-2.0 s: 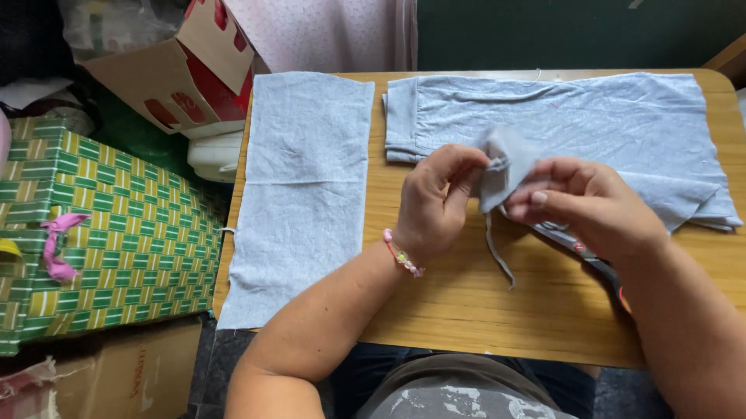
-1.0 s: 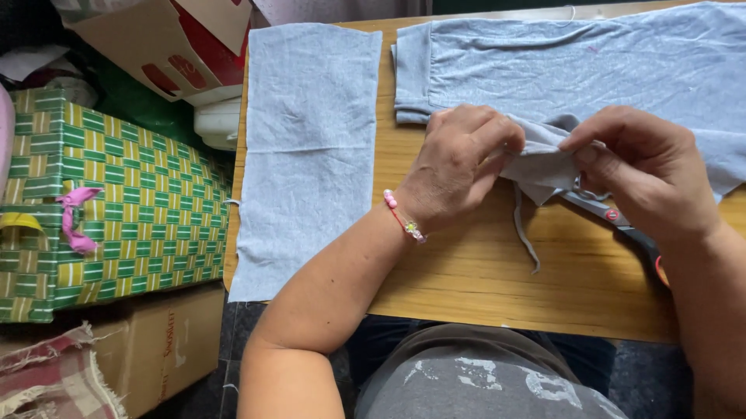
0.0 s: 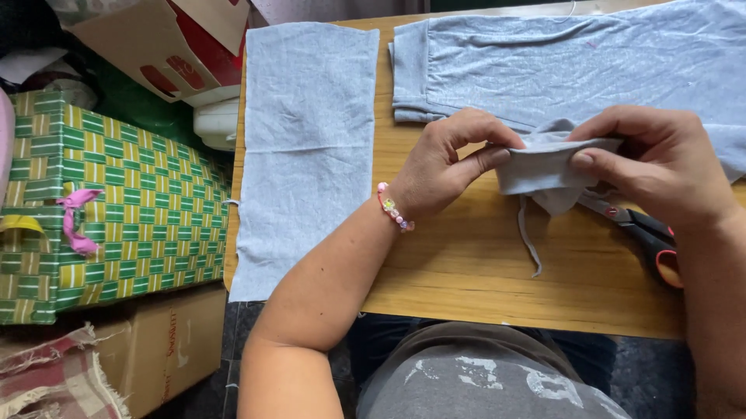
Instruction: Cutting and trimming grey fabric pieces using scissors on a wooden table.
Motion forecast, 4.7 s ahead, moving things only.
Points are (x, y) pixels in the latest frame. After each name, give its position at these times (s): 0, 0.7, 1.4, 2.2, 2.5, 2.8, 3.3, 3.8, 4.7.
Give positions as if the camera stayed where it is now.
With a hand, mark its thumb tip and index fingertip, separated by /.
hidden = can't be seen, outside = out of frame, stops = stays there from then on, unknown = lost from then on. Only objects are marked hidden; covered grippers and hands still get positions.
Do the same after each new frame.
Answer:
grey cuffed sweatpants: (589, 87) (596, 100) (615, 95) (601, 68) (590, 106) (596, 88) (600, 87) (567, 97) (564, 101)
left hand: (512, 151)/(521, 151) (485, 127)/(484, 141) (470, 111)/(502, 66) (500, 157)/(509, 69) (490, 130)/(511, 81) (504, 132)/(524, 132) (463, 124)/(475, 114) (500, 150)/(509, 146) (513, 153)/(517, 120)
right hand: (574, 160)/(571, 146) (502, 249)/(542, 239) (538, 208)/(513, 115) (522, 154)/(559, 89) (569, 126)/(578, 76) (567, 179)/(506, 113) (512, 174)/(512, 109) (579, 88)/(585, 94) (574, 117)/(561, 85)

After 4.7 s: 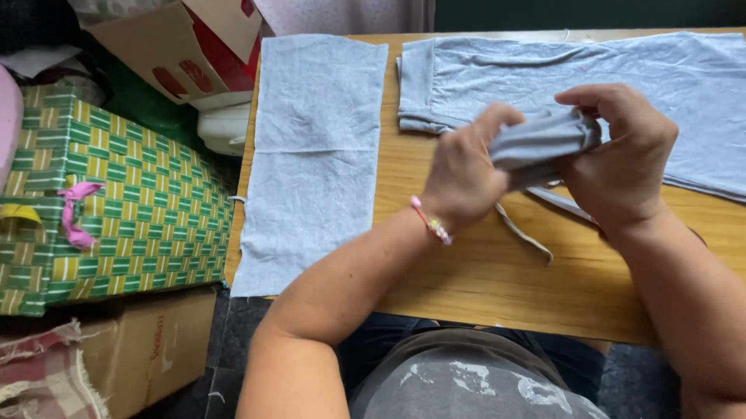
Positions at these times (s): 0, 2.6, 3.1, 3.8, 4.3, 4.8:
grey cuffed sweatpants: (565, 116) (575, 151) (551, 153) (551, 135) (589, 133) (607, 122)
black and red scissors: (585, 215) (628, 238) (609, 209) (559, 137) (510, 95) (556, 96)
left hand: (515, 162)/(521, 131) (419, 204)/(471, 187) (452, 183)/(453, 178) (437, 168)/(440, 168) (470, 138)/(466, 137) (510, 177)/(507, 173)
right hand: (574, 132)/(563, 102) (671, 275)/(675, 244) unknown

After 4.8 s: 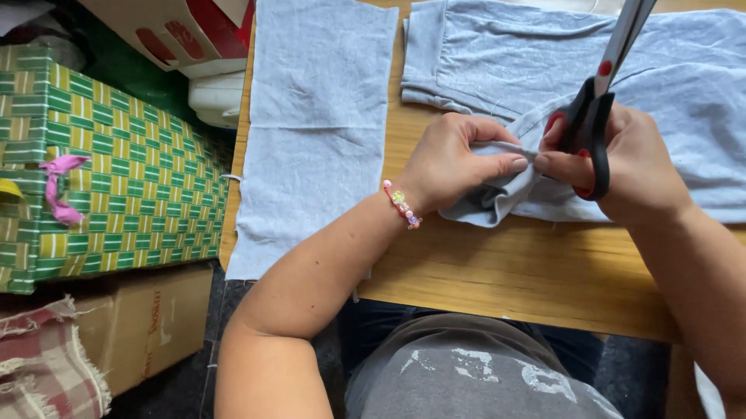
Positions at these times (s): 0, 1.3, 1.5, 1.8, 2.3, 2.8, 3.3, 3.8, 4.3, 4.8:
grey cuffed sweatpants: (641, 102) (582, 116) (582, 117) (579, 116) (581, 119) (579, 118) (578, 120) (584, 118) (589, 117) (592, 117)
black and red scissors: (604, 72) (563, 173) (561, 174) (561, 177) (560, 180) (562, 182) (554, 178) (610, 174) (623, 176) (624, 175)
left hand: (526, 162)/(523, 157) (516, 163)/(523, 153) (517, 164)/(523, 156) (516, 169)/(521, 161) (519, 170)/(520, 168) (520, 179)/(526, 167) (523, 185)/(527, 173) (497, 153)/(504, 155) (523, 188)/(510, 175) (504, 186)/(515, 183)
right hand: (537, 162)/(552, 144) (571, 234)/(605, 185) (569, 234)/(603, 188) (571, 229)/(616, 199) (566, 236)/(606, 197) (563, 229)/(619, 205) (558, 226)/(611, 195) (603, 221)/(667, 208) (610, 223)/(672, 215) (615, 221)/(669, 212)

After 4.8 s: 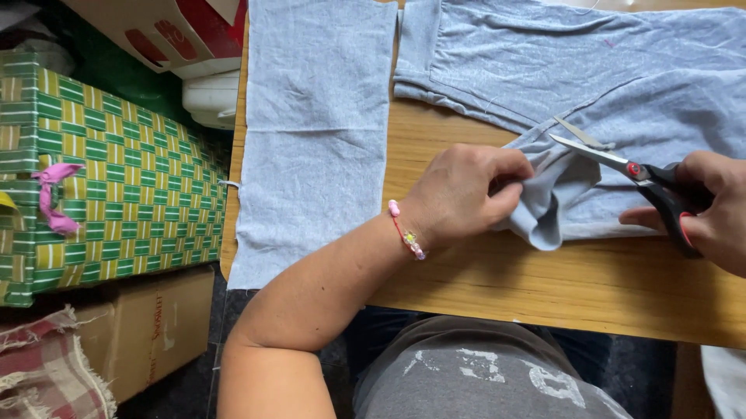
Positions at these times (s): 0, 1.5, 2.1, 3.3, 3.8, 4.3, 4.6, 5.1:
black and red scissors: (634, 171) (619, 189) (603, 194) (602, 192) (585, 187) (634, 179) (649, 183) (654, 185)
left hand: (513, 188)/(525, 184) (514, 145)/(517, 159) (536, 180)/(544, 166) (535, 174)/(537, 170) (536, 185)/(542, 176) (513, 146)/(517, 148) (522, 179)/(516, 179) (533, 192)/(538, 188)
right hand: (626, 219)/(682, 208) (616, 233)/(673, 220) (602, 246)/(658, 233) (601, 239)/(652, 227) (589, 236)/(649, 212) (621, 231)/(695, 223) (636, 235)/(703, 229) (637, 236)/(705, 231)

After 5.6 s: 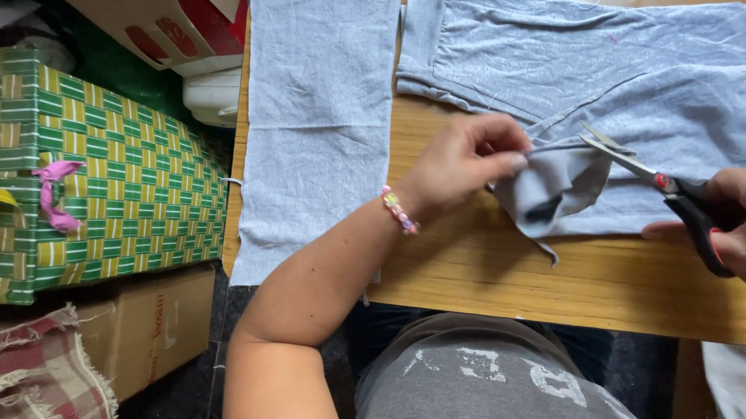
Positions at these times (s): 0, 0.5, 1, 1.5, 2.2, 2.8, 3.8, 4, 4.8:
black and red scissors: (662, 183) (633, 201) (628, 200) (617, 204) (601, 196) (615, 198) (638, 184) (650, 175) (634, 192)
left hand: (526, 168)/(529, 164) (501, 150)/(505, 154) (535, 165)/(525, 161) (535, 162)/(542, 166) (540, 184)/(552, 174) (532, 170)/(543, 169) (519, 135)/(516, 146) (521, 159)/(508, 170) (524, 126)/(514, 132)
right hand: (677, 231)/(695, 221) (631, 249)/(688, 245) (626, 248)/(683, 244) (615, 256)/(664, 248) (602, 254)/(657, 228) (613, 247)/(668, 236) (628, 234)/(697, 232) (627, 228)/(701, 232) (627, 243)/(691, 245)

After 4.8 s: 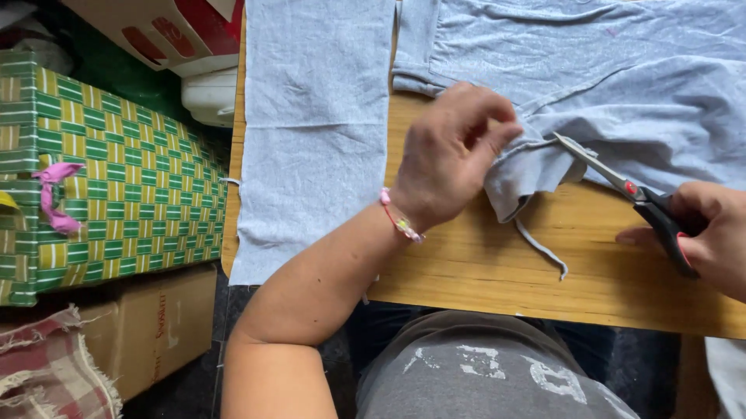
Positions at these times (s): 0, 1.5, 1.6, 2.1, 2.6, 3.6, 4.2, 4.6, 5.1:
black and red scissors: (631, 189) (617, 201) (615, 202) (612, 203) (611, 201) (613, 200) (606, 204) (597, 201) (611, 204)
left hand: (516, 125)/(506, 131) (534, 160)/(545, 145) (536, 157)/(543, 147) (533, 161)/(531, 170) (531, 163)/(543, 166) (530, 161)/(535, 170) (545, 187)/(548, 178) (547, 191)/(548, 184) (539, 182)/(543, 179)
right hand: (624, 240)/(688, 241) (612, 252)/(672, 253) (612, 252)/(673, 254) (608, 261)/(661, 253) (612, 267)/(656, 238) (613, 255)/(674, 246) (606, 258)/(652, 243) (600, 261)/(644, 234) (613, 258)/(662, 243)

